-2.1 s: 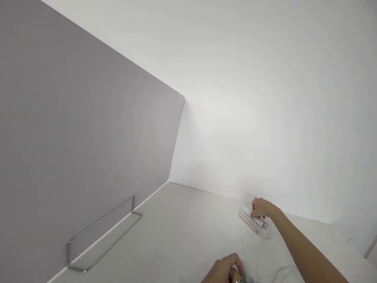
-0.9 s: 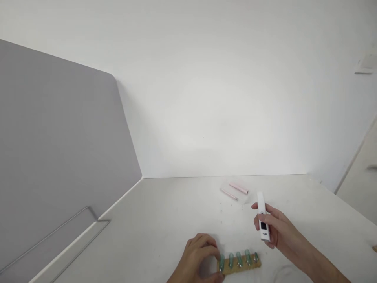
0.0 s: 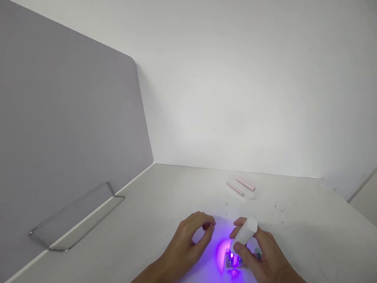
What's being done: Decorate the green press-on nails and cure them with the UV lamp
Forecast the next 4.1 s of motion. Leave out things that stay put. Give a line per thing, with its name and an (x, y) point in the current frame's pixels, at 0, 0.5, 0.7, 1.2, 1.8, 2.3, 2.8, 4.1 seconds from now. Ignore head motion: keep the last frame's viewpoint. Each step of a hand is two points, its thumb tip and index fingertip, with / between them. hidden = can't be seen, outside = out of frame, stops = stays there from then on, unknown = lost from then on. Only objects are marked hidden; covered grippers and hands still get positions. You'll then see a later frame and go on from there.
white handheld UV nail lamp: (244, 236) (242, 232) (250, 229) (248, 223) (245, 223) (246, 228) stops
left hand: (210, 225)/(215, 231) (254, 228)/(248, 225) (261, 229)/(253, 222) (258, 232)/(249, 225) (264, 241)/(256, 217) (276, 255)/(269, 210) (258, 259)/(274, 203) (260, 255)/(269, 211)
right hand: (235, 241)/(231, 230) (240, 246)/(249, 244) (248, 245)/(263, 240) (246, 245)/(252, 239) (255, 239)/(256, 237) (260, 238)/(262, 239) (257, 238)/(252, 236) (260, 239)/(259, 237)

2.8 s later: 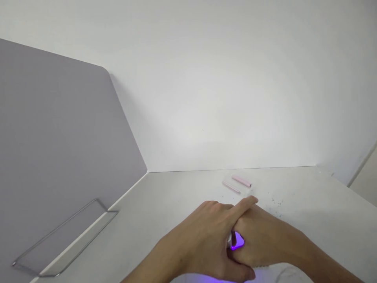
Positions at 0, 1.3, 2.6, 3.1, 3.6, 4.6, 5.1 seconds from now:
left hand: (240, 278)/(259, 208) (242, 273)/(253, 219) (242, 267)/(231, 231) (226, 242)/(220, 241) (225, 246)/(226, 242) (218, 232)/(212, 240) (220, 232)/(214, 241)
right hand: (240, 252)/(234, 250) (244, 252)/(241, 252) (236, 261)/(250, 259) (230, 254)/(244, 250) (229, 257)/(243, 257) (231, 255)/(250, 245) (232, 256)/(253, 245)

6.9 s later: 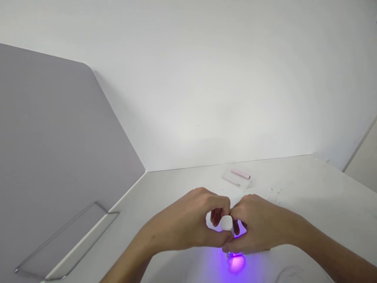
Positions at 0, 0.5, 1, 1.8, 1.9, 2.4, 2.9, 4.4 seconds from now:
left hand: (227, 239)/(219, 231) (229, 231)/(221, 229) (229, 226)/(219, 223) (229, 227)/(219, 224) (229, 226)/(219, 223) (230, 226)/(217, 224) (227, 227)/(216, 225) (226, 230)/(219, 225)
right hand: (230, 249)/(250, 241) (232, 246)/(232, 236) (239, 244)/(252, 235) (235, 246)/(255, 235) (235, 246)/(256, 234) (234, 245)/(252, 236) (230, 245)/(246, 239) (233, 242)/(253, 238)

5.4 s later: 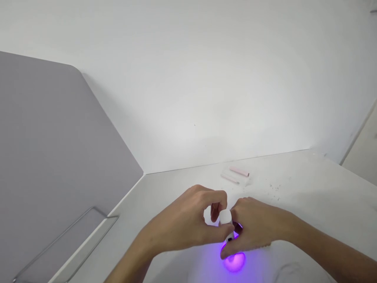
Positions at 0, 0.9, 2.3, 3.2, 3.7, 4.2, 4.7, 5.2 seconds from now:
left hand: (228, 229)/(217, 226) (227, 228)/(217, 224) (213, 237)/(225, 229) (217, 221)/(236, 233) (215, 220)/(231, 230) (216, 222)/(227, 230) (208, 235)/(234, 228) (216, 219)/(227, 226)
right hand: (226, 258)/(250, 240) (225, 254)/(251, 238) (227, 252)/(242, 244) (229, 249)/(242, 241) (228, 244)/(241, 234) (228, 244)/(240, 233) (226, 244)/(222, 242) (229, 243)/(243, 230)

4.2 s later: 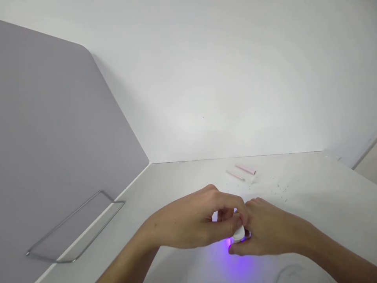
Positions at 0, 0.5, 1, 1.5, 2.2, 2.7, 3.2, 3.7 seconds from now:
left hand: (230, 226)/(243, 239) (221, 242)/(253, 238) (230, 224)/(243, 233) (224, 230)/(253, 244) (229, 228)/(259, 247) (228, 228)/(260, 245) (227, 228)/(259, 247) (231, 232)/(256, 246)
right hand: (239, 250)/(255, 241) (237, 251)/(233, 247) (240, 249)/(258, 238) (236, 252)/(233, 254) (238, 252)/(254, 249) (243, 252)/(257, 248) (240, 256)/(247, 258) (239, 255)/(254, 249)

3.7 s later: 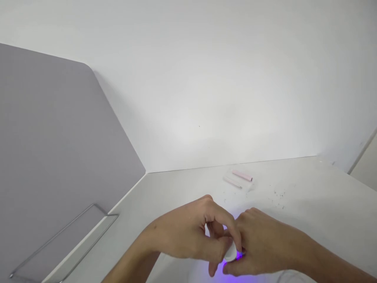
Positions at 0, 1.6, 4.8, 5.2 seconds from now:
white handheld UV nail lamp: (230, 251) (231, 252) (231, 240) (231, 245)
left hand: (220, 248)/(243, 262) (221, 246)/(247, 265) (219, 248)/(241, 246) (213, 254)/(243, 253)
right hand: (231, 270)/(245, 264) (231, 271)/(248, 262) (229, 265)/(226, 259) (228, 267)/(230, 263)

